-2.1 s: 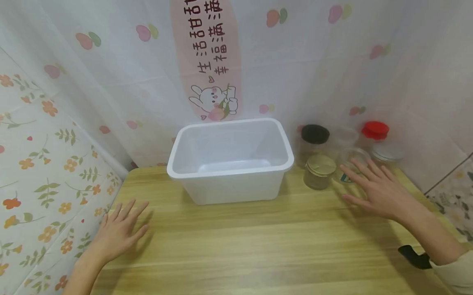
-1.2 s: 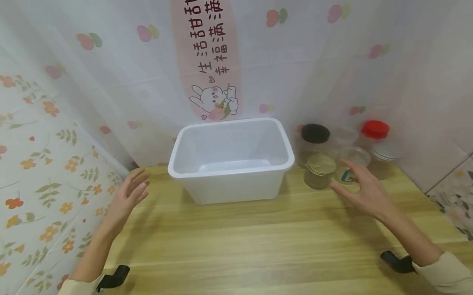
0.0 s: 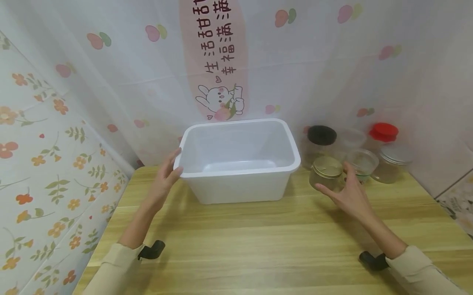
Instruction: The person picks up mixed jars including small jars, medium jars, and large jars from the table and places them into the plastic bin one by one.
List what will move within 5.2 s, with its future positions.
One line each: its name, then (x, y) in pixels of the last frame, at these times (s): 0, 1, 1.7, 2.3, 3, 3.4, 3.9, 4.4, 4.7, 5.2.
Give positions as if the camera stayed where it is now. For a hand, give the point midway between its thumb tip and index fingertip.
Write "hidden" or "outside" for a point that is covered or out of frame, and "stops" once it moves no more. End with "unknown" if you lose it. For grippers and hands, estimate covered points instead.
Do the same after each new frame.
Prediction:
small clear jar with gold lid: (325, 174) (325, 174) (325, 175) (325, 172) (327, 162) (325, 156) (320, 145) (317, 137) (314, 134) (309, 128)
right hand: (335, 173) (333, 169) (336, 170) (335, 167) (337, 156) (333, 151) (326, 138) (321, 132) (318, 130) (310, 124)

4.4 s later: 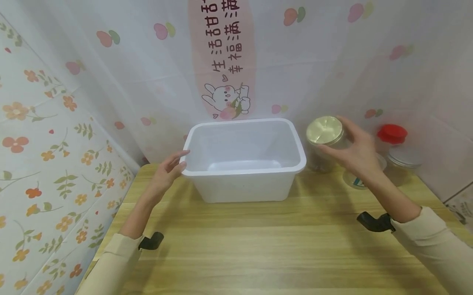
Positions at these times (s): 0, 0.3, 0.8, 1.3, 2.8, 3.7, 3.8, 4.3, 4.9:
small clear jar with gold lid: (324, 138) (322, 134) (317, 128) (313, 121) (295, 123) (279, 135) (279, 136) (261, 164) (261, 164)
right hand: (328, 133) (326, 130) (318, 124) (308, 118) (279, 123) (267, 137) (266, 138) (265, 142) (279, 139)

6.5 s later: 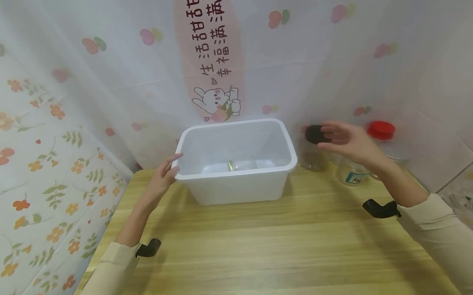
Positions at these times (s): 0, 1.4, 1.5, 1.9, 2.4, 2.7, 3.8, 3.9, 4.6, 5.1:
clear jar with teal label: (355, 167) (355, 167) (355, 167) (355, 167) (355, 167) (355, 167) (355, 167) (355, 167) (352, 167) (345, 166)
right hand: (324, 136) (344, 144) (345, 144) (352, 146) (361, 146) (362, 149) (363, 153) (363, 154) (365, 157) (361, 156)

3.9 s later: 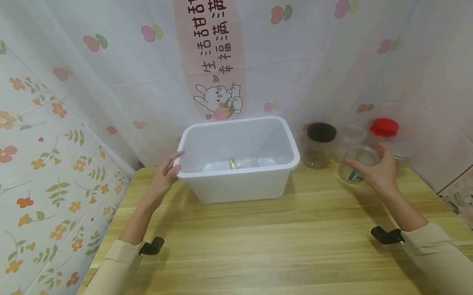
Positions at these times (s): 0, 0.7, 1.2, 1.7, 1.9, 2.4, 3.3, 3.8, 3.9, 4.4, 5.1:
clear jar with teal label: (357, 165) (358, 164) (355, 163) (353, 162) (352, 162) (349, 160) (339, 159) (338, 157) (338, 157) (338, 152) (337, 146)
right hand: (366, 151) (369, 155) (365, 153) (362, 152) (361, 152) (357, 152) (349, 150) (347, 148) (347, 147) (347, 141) (344, 136)

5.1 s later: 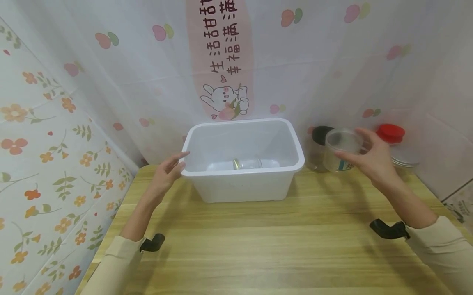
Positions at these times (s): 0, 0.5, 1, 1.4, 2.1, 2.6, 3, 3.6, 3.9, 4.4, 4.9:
clear jar with teal label: (342, 150) (340, 144) (334, 139) (329, 136) (322, 131) (315, 125) (310, 120) (299, 114) (294, 113) (286, 113) (278, 116)
right hand: (350, 140) (349, 134) (341, 128) (333, 125) (326, 120) (317, 116) (311, 114) (301, 111) (295, 111) (287, 111) (279, 114)

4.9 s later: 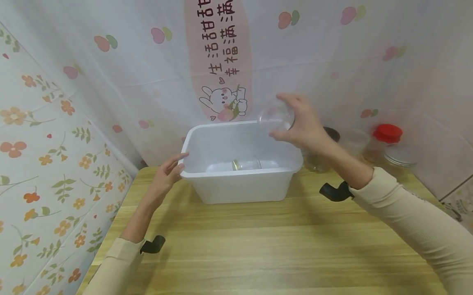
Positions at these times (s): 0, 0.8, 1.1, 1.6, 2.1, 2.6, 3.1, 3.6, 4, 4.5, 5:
clear jar with teal label: (276, 117) (264, 129) (262, 164) stops
right hand: (277, 115) (263, 126) (258, 135) (269, 137) (286, 138) (306, 139) (313, 144) (317, 149) (321, 151) (329, 154) (340, 158)

